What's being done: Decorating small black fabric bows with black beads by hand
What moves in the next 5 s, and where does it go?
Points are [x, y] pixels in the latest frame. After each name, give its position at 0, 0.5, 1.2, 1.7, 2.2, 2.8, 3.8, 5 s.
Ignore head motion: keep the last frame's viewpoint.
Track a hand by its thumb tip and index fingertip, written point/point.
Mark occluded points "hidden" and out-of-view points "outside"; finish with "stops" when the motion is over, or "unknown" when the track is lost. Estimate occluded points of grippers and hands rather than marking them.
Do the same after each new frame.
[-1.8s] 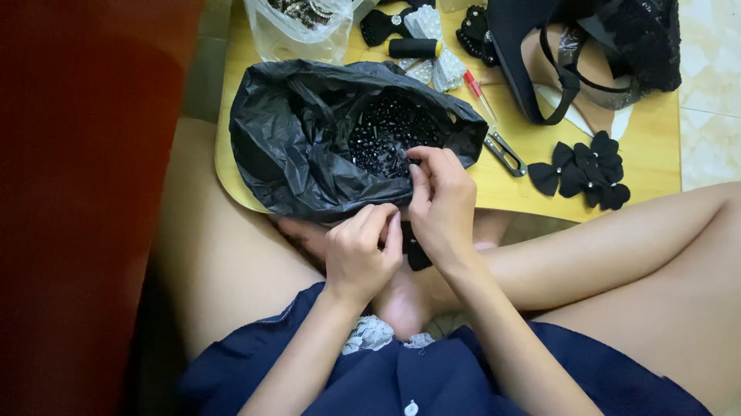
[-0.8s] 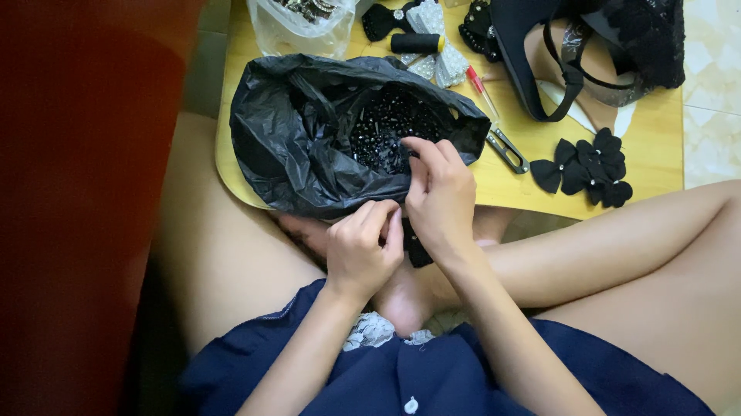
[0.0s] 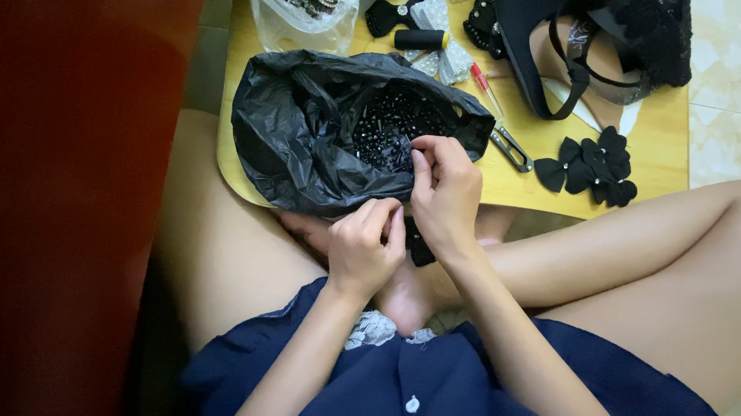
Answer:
black fabric bow with beaded edge: [417, 244] [417, 245] [430, 248] [434, 261] [432, 252] [422, 231] stops
threaded sewing needle: [409, 143] [410, 143] [473, 140] [494, 155] [503, 155] [453, 155] [429, 162] [433, 165]
left hand: [400, 210]/[401, 207] [399, 210]/[402, 206] [402, 222]/[406, 219] [400, 233]/[402, 229] [400, 230]/[404, 229] [404, 212]/[407, 208] stops
right hand: [418, 148]/[412, 143] [416, 147]/[415, 143] [484, 152]/[473, 154] [508, 164]/[488, 167] [514, 163]/[492, 161] [469, 162]/[463, 154] [433, 165]/[432, 164] [442, 169]/[436, 169]

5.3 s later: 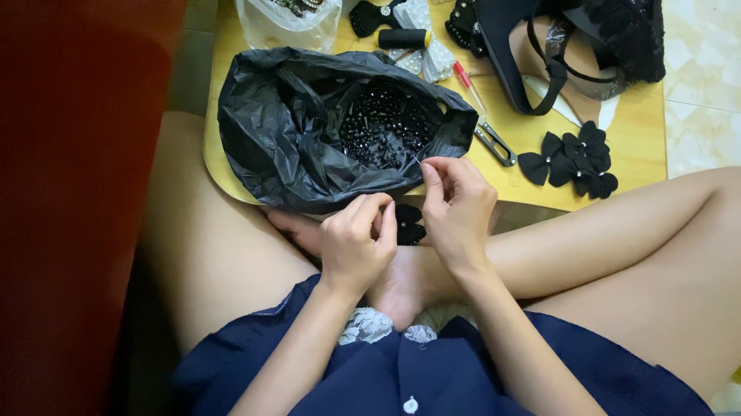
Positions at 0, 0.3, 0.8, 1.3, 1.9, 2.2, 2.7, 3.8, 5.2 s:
black fabric bow with beaded edge: [409, 225] [407, 225] [408, 231] [415, 261] hidden hidden hidden [402, 247] [421, 239]
threaded sewing needle: [418, 161] [415, 160] [421, 154] [451, 207] hidden hidden hidden hidden hidden
left hand: [389, 205]/[392, 202] [390, 204]/[392, 201] [390, 207]/[392, 207] [410, 230]/[411, 230] [425, 221]/[416, 220] [422, 219]/[413, 220] [411, 215]/[414, 222] [416, 219]/[423, 219] [429, 222]/[426, 246]
right hand: [427, 163]/[422, 164] [419, 167]/[416, 158] [428, 165]/[425, 152] [458, 207]/[446, 172] [430, 202]/[419, 189] [420, 209]/[412, 197] [412, 212]/[409, 194] [413, 205]/[410, 200] [430, 232]/[430, 240]

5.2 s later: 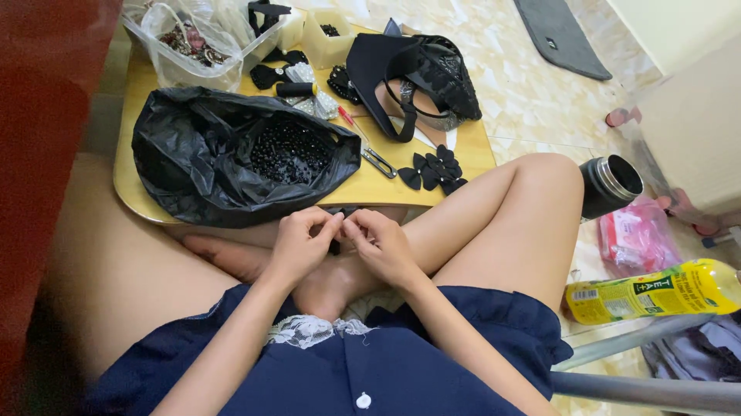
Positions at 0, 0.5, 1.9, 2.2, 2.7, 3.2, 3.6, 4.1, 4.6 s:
black fabric bow with beaded edge: [337, 231] [336, 231] [343, 215] [347, 208] [350, 206] [332, 234] [332, 227] [329, 225] [324, 224]
threaded sewing needle: hidden hidden hidden hidden [356, 210] [343, 227] stops
left hand: [341, 217]/[342, 237] [339, 218]/[336, 234] [344, 229]/[349, 220] [334, 210]/[336, 207] [339, 201]/[343, 206] [338, 206]/[341, 210] [340, 210]/[341, 215] stops
right hand: [342, 222]/[345, 230] [343, 224]/[340, 224] [350, 219]/[347, 222] [359, 210]/[350, 207] [362, 213]/[351, 208] [353, 233]/[342, 234] stops

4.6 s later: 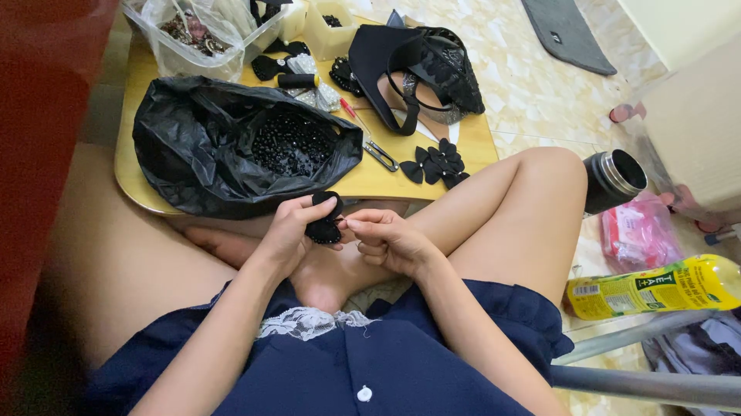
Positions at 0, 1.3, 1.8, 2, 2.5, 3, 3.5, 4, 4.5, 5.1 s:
black fabric bow with beaded edge: [325, 218] [336, 202] [343, 217] [352, 196] [349, 200] [355, 194] [357, 189] [360, 194] [371, 206] [385, 210]
threaded sewing needle: [342, 220] [349, 212] [354, 215] [351, 210] [357, 204] [371, 195] [374, 192] [380, 204] [388, 201] [398, 203]
left hand: [340, 202]/[337, 208] [332, 197]/[332, 188] [348, 209]/[352, 195] [345, 217]/[329, 183] [369, 213]/[367, 198] [362, 206]/[367, 178] [352, 213]/[366, 174] [358, 208]/[355, 155] [374, 215]/[377, 194] [405, 195]/[395, 190]
right hand: [352, 227]/[342, 224] [354, 217]/[347, 213] [361, 219]/[356, 219] [359, 212]/[355, 212] [367, 210]/[362, 207] [383, 200]/[377, 195] [386, 203]/[379, 196] [385, 210]/[386, 208] [390, 203]/[391, 194] [402, 208]/[405, 196]

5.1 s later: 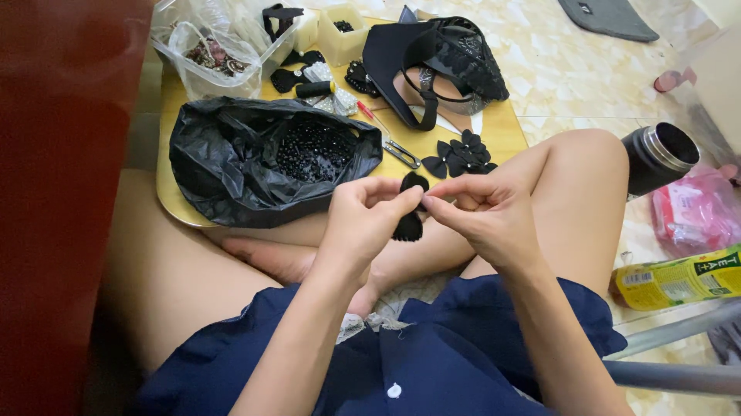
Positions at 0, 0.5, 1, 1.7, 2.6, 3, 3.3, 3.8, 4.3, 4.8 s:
black fabric bow with beaded edge: [410, 208] [414, 196] [421, 196] stops
threaded sewing needle: [423, 200] [434, 192] [439, 194] [450, 181] [449, 181] [440, 192] [441, 192] [441, 192] [442, 192] [450, 191]
left hand: [429, 192]/[419, 187] [410, 184]/[412, 184] [419, 178]/[422, 182] [437, 194]/[428, 187] [437, 193]/[428, 188] [429, 194]/[423, 186] [433, 187]/[422, 184] [429, 193]/[425, 190] stops
right hand: [427, 205]/[429, 193] [436, 197]/[441, 181] [439, 203]/[442, 191] [460, 181]/[450, 174] [458, 184]/[450, 177] [442, 198]/[447, 190] [439, 199]/[448, 190] [441, 197]/[452, 189] [442, 197]/[454, 189] [454, 183]/[455, 180]

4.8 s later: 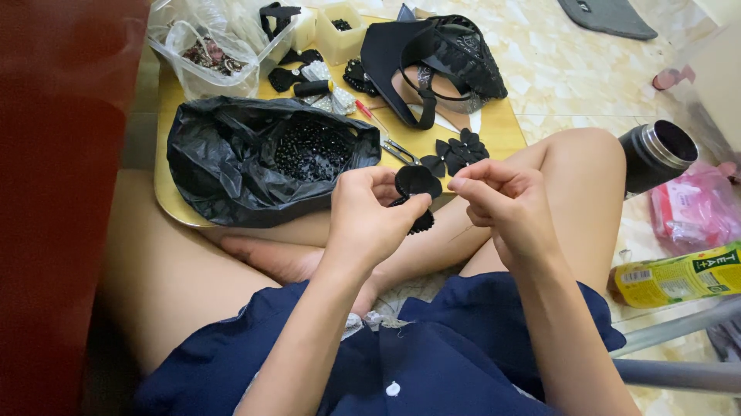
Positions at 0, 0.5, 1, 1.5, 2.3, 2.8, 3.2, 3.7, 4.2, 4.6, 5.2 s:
black fabric bow with beaded edge: [418, 195] [385, 186] [376, 181] [382, 171] [387, 171] [388, 170] [389, 170] [390, 169] [388, 171] [402, 181] [414, 193]
threaded sewing needle: [447, 191] [477, 195] [448, 193] [412, 191] [409, 193] [411, 192] [411, 191] [412, 182] [410, 179] [430, 175] hidden
left hand: [428, 198]/[420, 187] [394, 188]/[387, 174] [388, 183]/[381, 162] [394, 172]/[386, 151] [401, 172]/[393, 151] [401, 173]/[392, 151] [402, 172]/[393, 150] [401, 171]/[392, 151] [401, 174]/[392, 152] [418, 178]/[403, 159] [433, 188]/[419, 175]
right hand: [451, 183]/[452, 180] [492, 193]/[491, 197] [543, 157]/[540, 163] [422, 190]/[408, 200] [419, 191]/[408, 197] [418, 191]/[406, 198] [416, 191]/[404, 197] [409, 187]/[400, 194] [405, 177]/[396, 189] [439, 153]/[424, 168] [496, 144]/[481, 153]

